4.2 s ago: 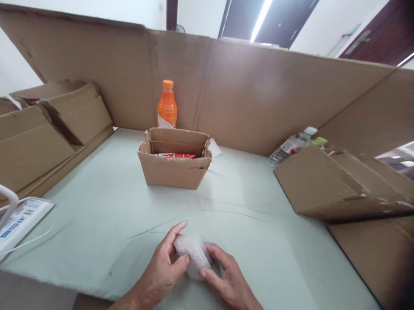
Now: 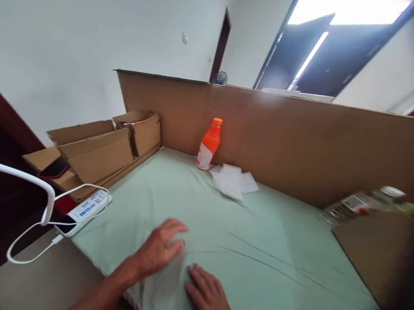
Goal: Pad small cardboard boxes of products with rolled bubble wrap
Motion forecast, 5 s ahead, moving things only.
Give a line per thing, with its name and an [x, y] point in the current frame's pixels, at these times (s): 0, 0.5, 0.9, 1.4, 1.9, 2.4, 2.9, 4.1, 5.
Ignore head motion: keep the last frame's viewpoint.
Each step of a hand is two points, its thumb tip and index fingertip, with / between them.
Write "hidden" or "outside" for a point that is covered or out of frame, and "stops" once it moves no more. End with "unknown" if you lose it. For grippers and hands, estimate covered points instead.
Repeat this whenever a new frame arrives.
small cardboard box of red snack packs: [96, 152] [98, 151] [157, 183] [206, 220] [199, 193] [191, 184] [195, 184] [205, 188] [205, 188]
piece of bubble wrap: [229, 183] [229, 183] [229, 183] [229, 183] [229, 183] [236, 183] [246, 229] [233, 285] [228, 301]
left hand: [180, 243]/[189, 234] [104, 140]/[104, 134] [158, 179]/[164, 177] [162, 218]/[158, 193] [182, 208]/[173, 195] [180, 204]/[170, 196] [177, 204]/[170, 191] [215, 295]/[221, 265] [213, 306]/[219, 280]

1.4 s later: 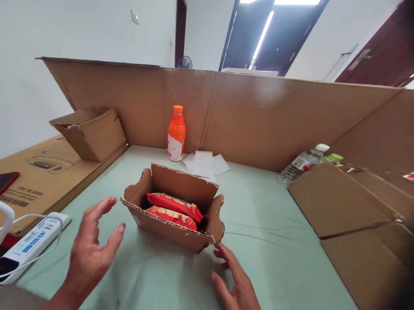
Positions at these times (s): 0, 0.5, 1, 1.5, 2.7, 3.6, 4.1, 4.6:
small cardboard box of red snack packs: [173, 211] [169, 185] [162, 177] [165, 176] [169, 180] stops
piece of bubble wrap: [202, 166] [202, 166] [207, 166] [218, 207] [211, 260] [205, 277] [204, 261] [194, 292]
left hand: [123, 223]/[113, 197] [153, 203]/[143, 193] [154, 200]/[144, 194] [150, 201]/[142, 189] [193, 276]/[198, 246] [191, 287]/[197, 261] [185, 270]/[175, 242] [190, 284]/[177, 253]
right hand: [216, 271]/[216, 244] [197, 226]/[199, 200] [212, 184]/[209, 175] [239, 229]/[235, 222] [234, 307]/[231, 288] [227, 307]/[221, 294] [217, 286]/[209, 273] outside/[218, 267]

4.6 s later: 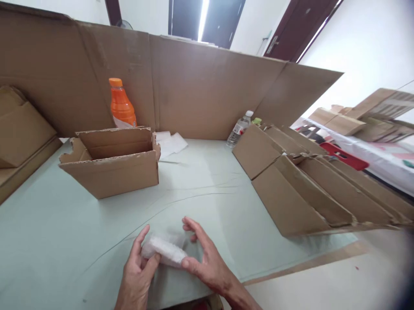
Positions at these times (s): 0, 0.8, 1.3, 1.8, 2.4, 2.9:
small cardboard box of red snack packs: [115, 162] [115, 162] [121, 156] [123, 159] [197, 183] [202, 174]
piece of bubble wrap: [165, 250] [184, 174] [119, 151] [121, 148] [195, 168] [209, 164]
left hand: [160, 245]/[148, 227] [96, 182]/[85, 155] [89, 178]/[87, 155] [84, 190]/[59, 175] [155, 186]/[150, 174] [190, 190]/[178, 177]
right hand: [179, 261]/[182, 222] [190, 178]/[191, 179] [132, 146]/[133, 151] [170, 162]/[169, 153] [219, 214]/[227, 189] [210, 204]/[229, 179]

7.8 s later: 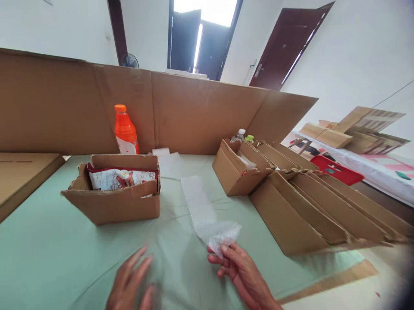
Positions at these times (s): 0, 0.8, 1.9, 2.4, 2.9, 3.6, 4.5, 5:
piece of bubble wrap: [207, 220] [206, 229] [194, 227] [199, 230] [198, 239] [189, 272] [165, 256] [146, 161]
right hand: [218, 243]/[218, 244] [220, 280]/[213, 276] [213, 257]/[199, 256] [214, 268]/[204, 261] [211, 266]/[203, 255] [201, 252]/[197, 238] [171, 260]/[161, 255] [150, 166]/[149, 167]

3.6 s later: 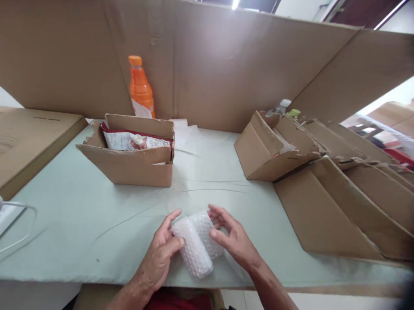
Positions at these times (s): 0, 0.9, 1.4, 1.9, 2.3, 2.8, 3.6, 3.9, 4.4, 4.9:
small cardboard box with white snack bag: [133, 152] [133, 152] [139, 153] [138, 152] [140, 153] [201, 183] [291, 228] [297, 222] [295, 213] [295, 213]
piece of bubble wrap: [196, 242] [174, 223] [161, 123] [133, 152] [137, 150] [191, 182] hidden hidden hidden hidden
left hand: [183, 234]/[178, 210] [165, 233]/[165, 202] [94, 162]/[96, 141] [93, 164]/[80, 141] [100, 177]/[88, 160] [151, 192]/[146, 172] [237, 244]/[236, 205] [260, 260]/[270, 222] [246, 287]/[266, 270] [236, 294]/[249, 281]
right hand: [211, 228]/[208, 214] [180, 228]/[171, 221] [165, 130]/[164, 131] [141, 151]/[135, 150] [185, 165]/[185, 157] [221, 222]/[228, 199] [296, 266]/[350, 265] [298, 276]/[343, 276] [287, 280]/[293, 265] [272, 274]/[266, 259]

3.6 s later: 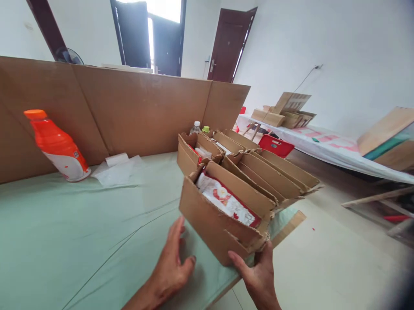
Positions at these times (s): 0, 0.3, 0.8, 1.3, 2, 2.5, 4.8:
small cardboard box with white snack bag: [223, 215] [230, 207] [228, 202] stops
piece of bubble wrap: hidden hidden hidden hidden hidden [221, 188] [106, 165]
left hand: [189, 256]/[180, 218] [213, 258]/[210, 218] [211, 294]/[221, 264] outside/[208, 287] [204, 274]/[201, 263] [187, 263]/[188, 255] [88, 186]/[76, 175]
right hand: [230, 246]/[256, 224] [237, 253]/[257, 233] [235, 262]/[235, 246] [227, 264]/[220, 253] [258, 284]/[247, 277] [224, 195]/[218, 189] [107, 152]/[110, 156]

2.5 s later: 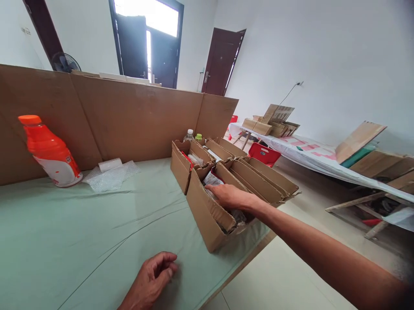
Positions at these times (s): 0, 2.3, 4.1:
piece of bubble wrap: [211, 193] [98, 169] [98, 169]
left hand: [176, 266]/[178, 259] [78, 191]/[66, 180] [106, 226]/[110, 217]
right hand: [213, 199]/[207, 194] [101, 158]/[103, 162] [237, 167]/[240, 166]

